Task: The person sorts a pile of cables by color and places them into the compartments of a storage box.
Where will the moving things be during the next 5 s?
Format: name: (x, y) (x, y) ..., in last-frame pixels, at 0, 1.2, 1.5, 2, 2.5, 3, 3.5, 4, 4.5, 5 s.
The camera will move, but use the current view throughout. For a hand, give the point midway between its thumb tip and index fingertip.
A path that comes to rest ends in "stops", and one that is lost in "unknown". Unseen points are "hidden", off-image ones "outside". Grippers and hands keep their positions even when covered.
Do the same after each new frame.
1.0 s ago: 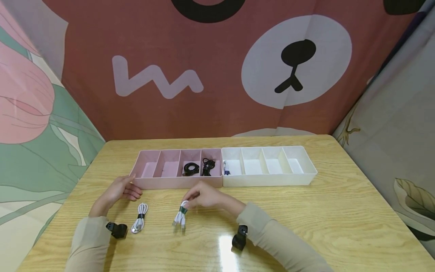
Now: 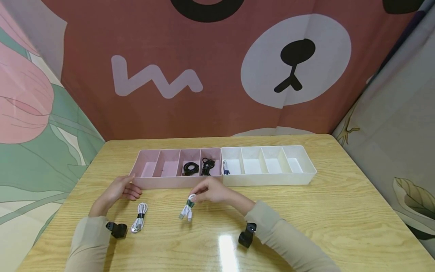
white cable with green strap: (189, 207) (197, 200) (201, 196) (206, 192) (209, 189) (214, 187) (221, 183) (228, 178) (232, 175) (240, 168)
right hand: (192, 200) (201, 192) (205, 188) (210, 184) (214, 182) (219, 181) (227, 176) (233, 173) (239, 168) (245, 163)

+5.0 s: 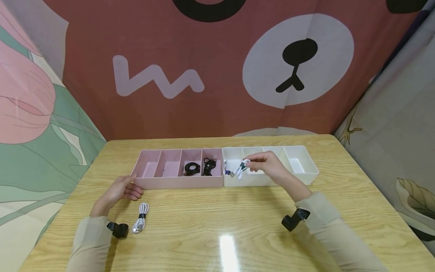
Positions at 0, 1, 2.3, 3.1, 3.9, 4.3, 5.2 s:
white cable with green strap: (241, 168) (253, 161) (256, 171) stops
right hand: (247, 163) (259, 153) (261, 155) (252, 158) (221, 174) (207, 182) (186, 197)

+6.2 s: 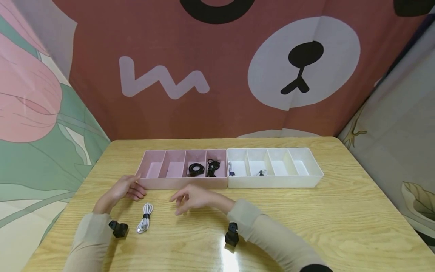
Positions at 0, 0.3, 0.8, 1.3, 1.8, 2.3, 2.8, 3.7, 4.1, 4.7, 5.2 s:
white cable with black strap: (145, 217) (145, 217) (145, 217) (145, 217) (145, 217) (145, 217) (146, 218) (150, 222) (151, 223) (154, 221) (160, 219)
right hand: (174, 209) (169, 211) (163, 209) (158, 208) (153, 211) (149, 212) (151, 214) (160, 216) (162, 215) (164, 214) (171, 212)

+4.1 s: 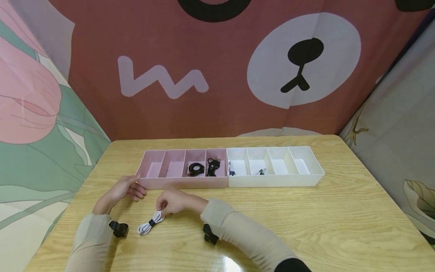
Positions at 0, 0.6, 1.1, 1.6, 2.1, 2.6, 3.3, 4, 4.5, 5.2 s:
white cable with black strap: (151, 223) (154, 221) (160, 220) (163, 219) (165, 218) (168, 214) (175, 204) (184, 191) (194, 176) (205, 172)
right hand: (162, 215) (165, 214) (171, 212) (173, 211) (176, 210) (180, 207) (187, 198) (197, 187) (207, 174) (218, 172)

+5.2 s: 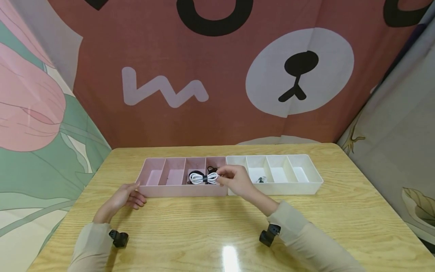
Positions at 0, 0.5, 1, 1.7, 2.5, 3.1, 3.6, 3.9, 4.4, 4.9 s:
white cable with black strap: (205, 178) (212, 177) (219, 176) (231, 173) (242, 169) (250, 169) (259, 166) (264, 165) (272, 165) (278, 164)
right hand: (218, 179) (224, 178) (231, 177) (244, 175) (255, 171) (263, 171) (273, 169) (278, 168) (286, 168) (291, 168)

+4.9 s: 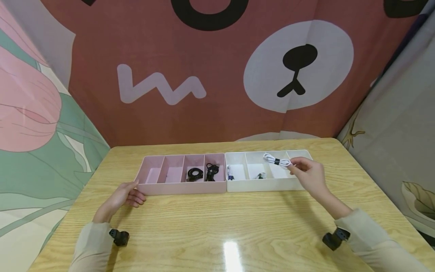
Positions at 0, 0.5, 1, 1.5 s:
white cable with black strap: (277, 161) (282, 161) (283, 161) (283, 176)

